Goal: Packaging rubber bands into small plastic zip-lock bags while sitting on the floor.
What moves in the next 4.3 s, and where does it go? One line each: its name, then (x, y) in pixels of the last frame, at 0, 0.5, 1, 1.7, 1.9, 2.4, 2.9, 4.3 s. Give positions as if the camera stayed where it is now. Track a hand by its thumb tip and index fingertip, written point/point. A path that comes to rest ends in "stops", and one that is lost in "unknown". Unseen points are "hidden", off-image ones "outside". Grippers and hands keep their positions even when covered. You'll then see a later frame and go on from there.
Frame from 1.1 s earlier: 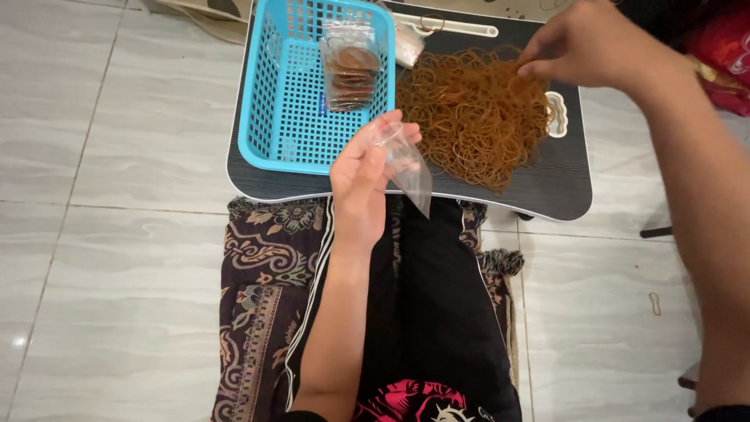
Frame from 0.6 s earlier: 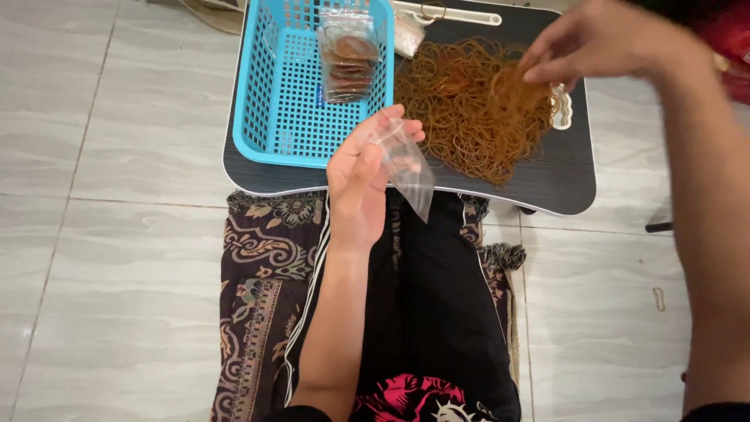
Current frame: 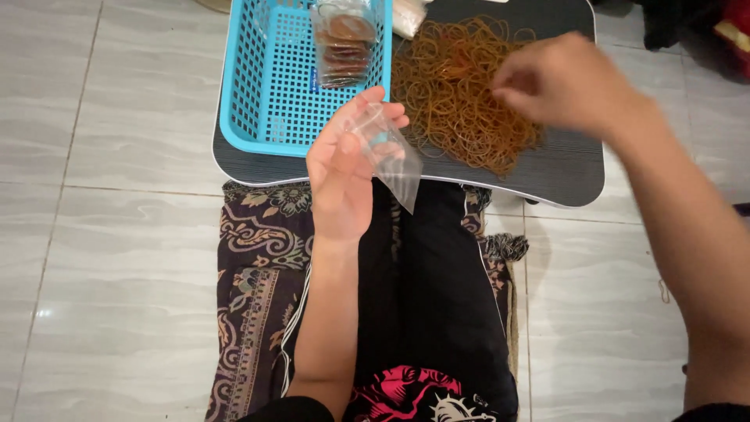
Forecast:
small clear zip-lock bag: (391, 158) (400, 150) (452, 147) (433, 145) (366, 125) (348, 129) (354, 129) (472, 168)
single brown rubber band: hidden hidden hidden hidden hidden hidden (422, 109) (516, 169)
left hand: (353, 140)/(379, 93) (398, 159)/(387, 91) (488, 170)/(448, 104) (473, 171)/(429, 97) (401, 151)/(349, 81) (380, 151)/(331, 83) (385, 151)/(336, 84) (502, 206)/(480, 118)
right hand: (499, 97)/(493, 92) (424, 112)/(439, 112) (547, 82)/(571, 102) (531, 104)/(549, 143) (466, 133)/(470, 143) (422, 139)/(435, 138) (422, 101)/(431, 96) (531, 152)/(534, 147)

